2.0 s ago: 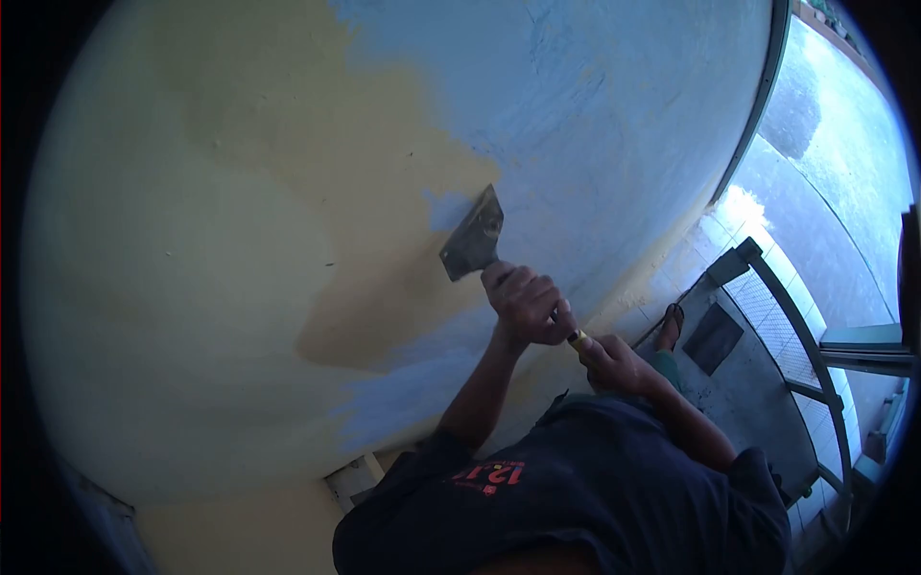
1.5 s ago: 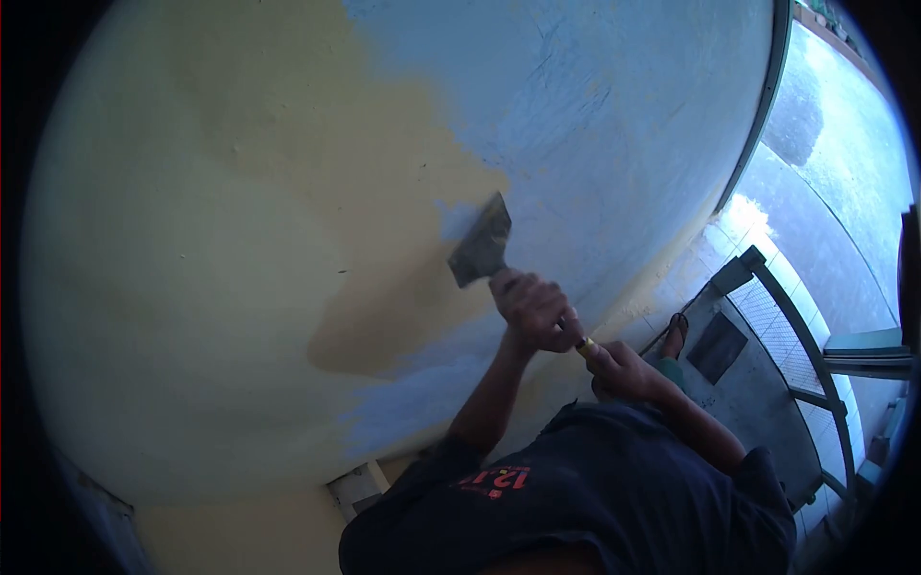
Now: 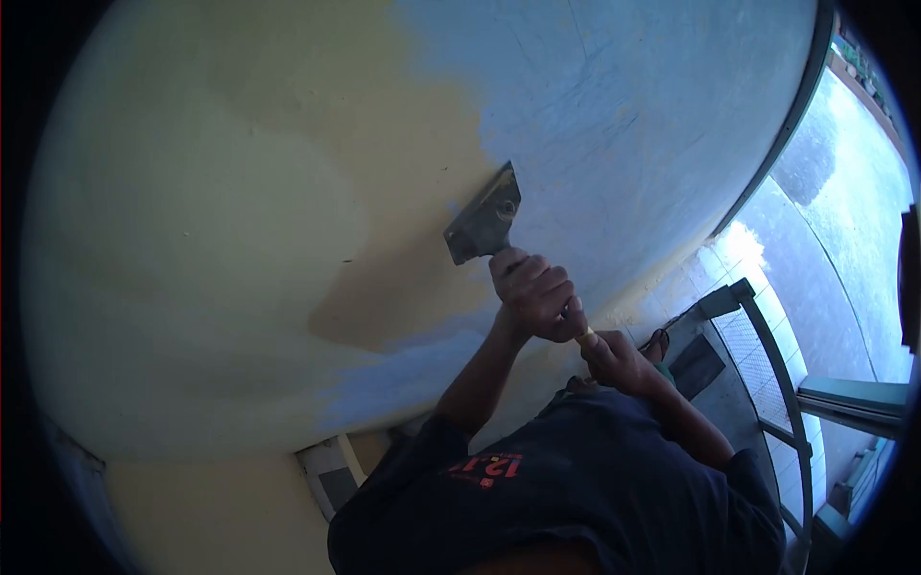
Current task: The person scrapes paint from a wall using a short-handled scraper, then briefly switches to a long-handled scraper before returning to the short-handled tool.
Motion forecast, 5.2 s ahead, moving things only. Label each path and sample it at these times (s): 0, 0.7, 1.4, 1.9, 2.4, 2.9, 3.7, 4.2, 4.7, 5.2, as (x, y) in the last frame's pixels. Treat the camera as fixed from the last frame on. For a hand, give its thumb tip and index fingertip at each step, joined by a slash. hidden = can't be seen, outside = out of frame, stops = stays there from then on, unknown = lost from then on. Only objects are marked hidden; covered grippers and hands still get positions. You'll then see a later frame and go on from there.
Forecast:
wide metal paint scraper with yellow and black handle: (489, 227) (488, 238) (476, 237) (493, 255) (473, 235) (493, 259) (472, 244) (491, 261) (474, 246) (482, 249)
left hand: (572, 297)/(555, 301) (570, 305)/(553, 309) (567, 307)/(551, 312) (579, 308)/(564, 315) (566, 303)/(549, 313) (576, 310)/(562, 318) (564, 305)/(546, 312) (576, 311)/(561, 320) (563, 305)/(546, 311) (569, 308)/(553, 316)

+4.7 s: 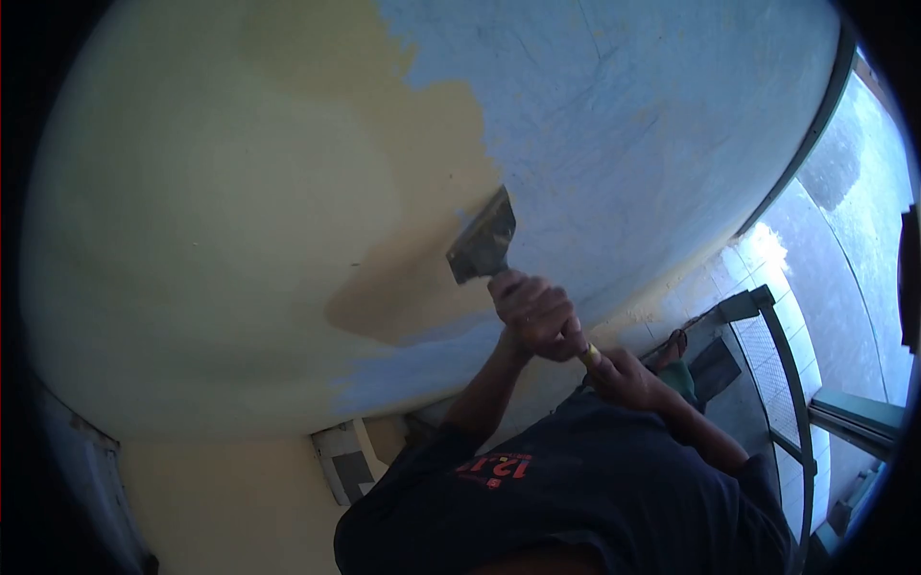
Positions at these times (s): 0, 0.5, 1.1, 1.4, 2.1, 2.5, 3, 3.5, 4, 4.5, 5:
wide metal paint scraper with yellow and black handle: (488, 249) (496, 252) (502, 262) (503, 265) (492, 261) (483, 254) (493, 256) (516, 281) (513, 283) (513, 275) (510, 273)
left hand: (572, 314)/(555, 319) (578, 318)/(563, 323) (580, 322)/(564, 326) (580, 324)/(565, 330) (573, 322)/(559, 327) (565, 328)/(553, 331) (573, 321)/(559, 327) (584, 334)/(573, 338) (581, 340)/(570, 344) (580, 336)/(565, 341) (575, 335)/(564, 336)
right hand: (590, 355)/(598, 384) (595, 356)/(604, 388) (597, 360)/(605, 392) (599, 361)/(607, 393) (593, 363)/(603, 395) (584, 366)/(596, 397) (591, 358)/(601, 391) (602, 369)/(613, 395) (598, 374)/(604, 395) (589, 369)/(600, 398) (589, 366)/(594, 394)

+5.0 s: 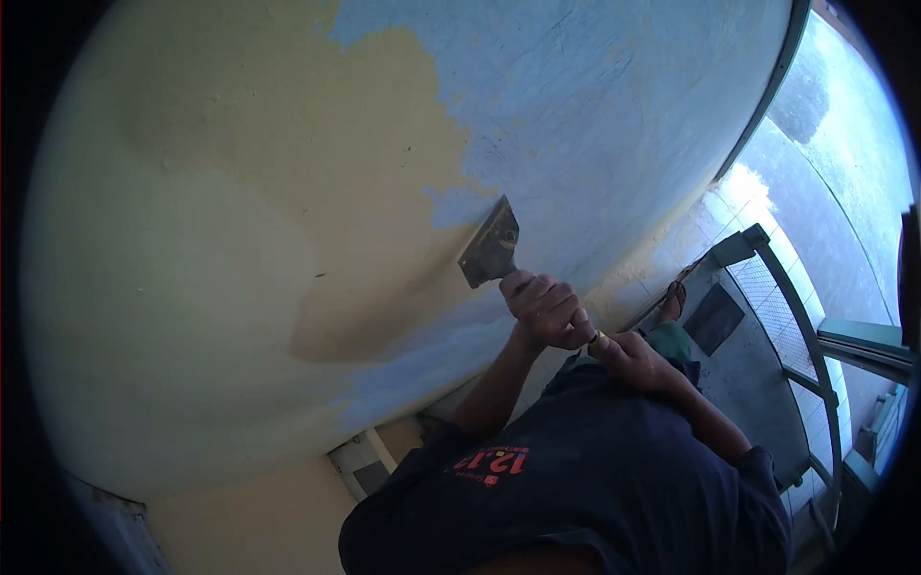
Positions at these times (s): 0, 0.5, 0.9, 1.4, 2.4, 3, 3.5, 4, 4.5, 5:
wide metal paint scraper with yellow and black handle: (494, 253) (487, 245) (486, 247) (463, 236) (476, 237) (453, 235) (454, 240) (446, 243) (440, 235) (456, 243)
left hand: (577, 308)/(565, 311) (575, 309)/(561, 313) (574, 305)/(561, 309) (563, 302)/(548, 309) (573, 301)/(556, 308) (556, 306)/(538, 312) (555, 304)/(540, 311) (552, 307)/(535, 316) (548, 314)/(531, 319) (557, 318)/(540, 322)
right hand: (598, 337)/(607, 366) (591, 340)/(605, 369) (593, 337)/(608, 370) (584, 333)/(601, 363) (596, 334)/(612, 371) (581, 337)/(598, 373) (581, 335)/(601, 369) (580, 340)/(599, 373) (573, 342)/(589, 375) (582, 345)/(599, 384)

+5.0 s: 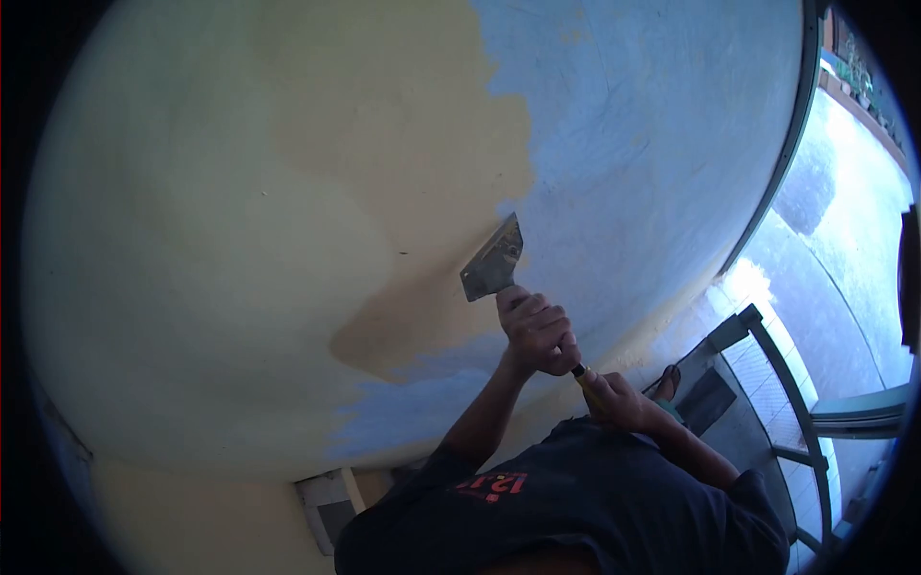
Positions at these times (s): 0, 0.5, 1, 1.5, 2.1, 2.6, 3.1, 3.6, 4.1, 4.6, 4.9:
wide metal paint scraper with yellow and black handle: (497, 267) (493, 249) (497, 250) (490, 244) (487, 241) (482, 241) (468, 233) (529, 266) (533, 249) (522, 247) (536, 245)
left hand: (571, 331)/(556, 336) (565, 329)/(550, 330) (569, 329)/(553, 332) (565, 324)/(551, 329) (563, 322)/(547, 327) (558, 320)/(543, 325) (554, 318)/(536, 322) (594, 343)/(575, 348) (610, 303)/(596, 314) stops
right hand: (587, 369)/(598, 409) (584, 369)/(594, 408) (590, 363)/(595, 403) (588, 360)/(595, 401) (588, 359)/(590, 400) (587, 355)/(594, 400) (582, 357)/(589, 395) (616, 395)/(606, 381) (634, 356)/(630, 327) (640, 342)/(632, 319) (643, 344)/(637, 321)

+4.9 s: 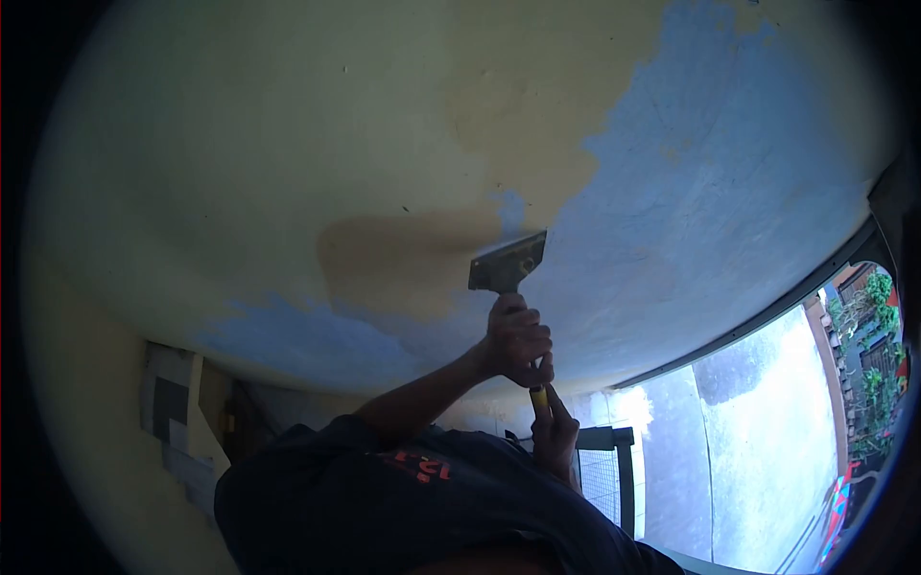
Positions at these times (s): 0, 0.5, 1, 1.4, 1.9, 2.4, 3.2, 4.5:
wide metal paint scraper with yellow and black handle: (508, 270) (505, 262) (507, 272) (500, 269) (492, 269) (488, 255) (484, 271) (484, 260)
left hand: (544, 355)/(528, 355) (543, 350)/(525, 349) (539, 354)/(520, 353) (532, 352)/(513, 348) (527, 353)/(506, 349) (522, 346)/(499, 344) stops
right hand: (543, 404)/(547, 383) (537, 399)/(540, 379) (531, 411)/(536, 388) (520, 403)/(526, 383) (516, 403)/(519, 383) (509, 396)/(510, 375) (506, 405)/(501, 387) (504, 404)/(502, 381)

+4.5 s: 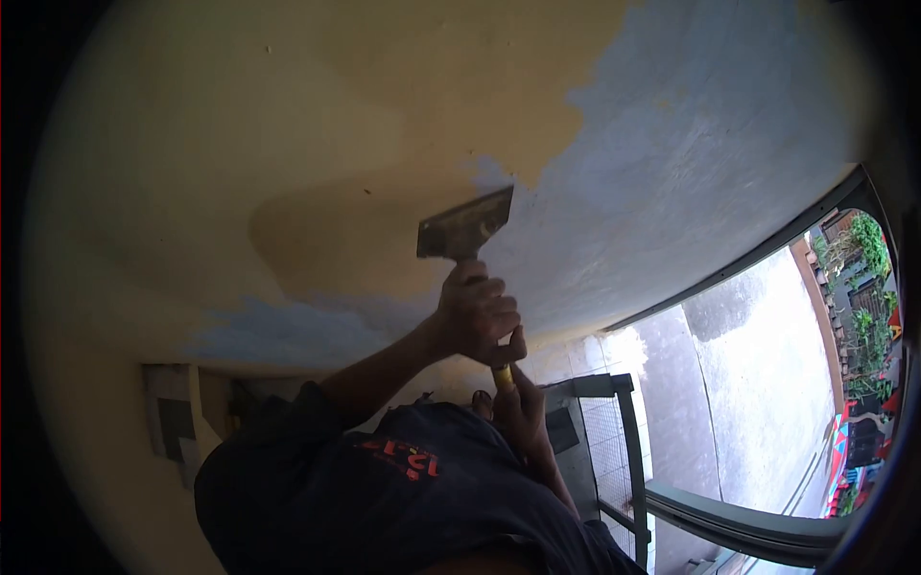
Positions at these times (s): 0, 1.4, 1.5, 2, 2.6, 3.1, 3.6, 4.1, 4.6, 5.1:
wide metal paint scraper with yellow and black handle: (465, 234) (551, 208) (548, 204) (559, 197) (559, 193) (556, 184) (567, 152) (519, 245) (491, 220) (487, 218)
left hand: (510, 326)/(494, 329) (592, 355)/(610, 321) (587, 325)/(597, 298) (584, 313)/(566, 292) (584, 307)/(566, 288) (588, 300)/(560, 282) (596, 282)/(572, 264) (577, 358)/(572, 340) (547, 331)/(520, 314) (534, 324)/(509, 307)
right hand: (504, 381)/(499, 355) (566, 375)/(546, 342) (572, 374)/(550, 337) (580, 368)/(553, 352) (576, 357)/(551, 362) (573, 352)/(550, 357) (584, 335)/(551, 334) (571, 372)/(576, 350) (539, 368)/(519, 348) (520, 373)/(509, 345)

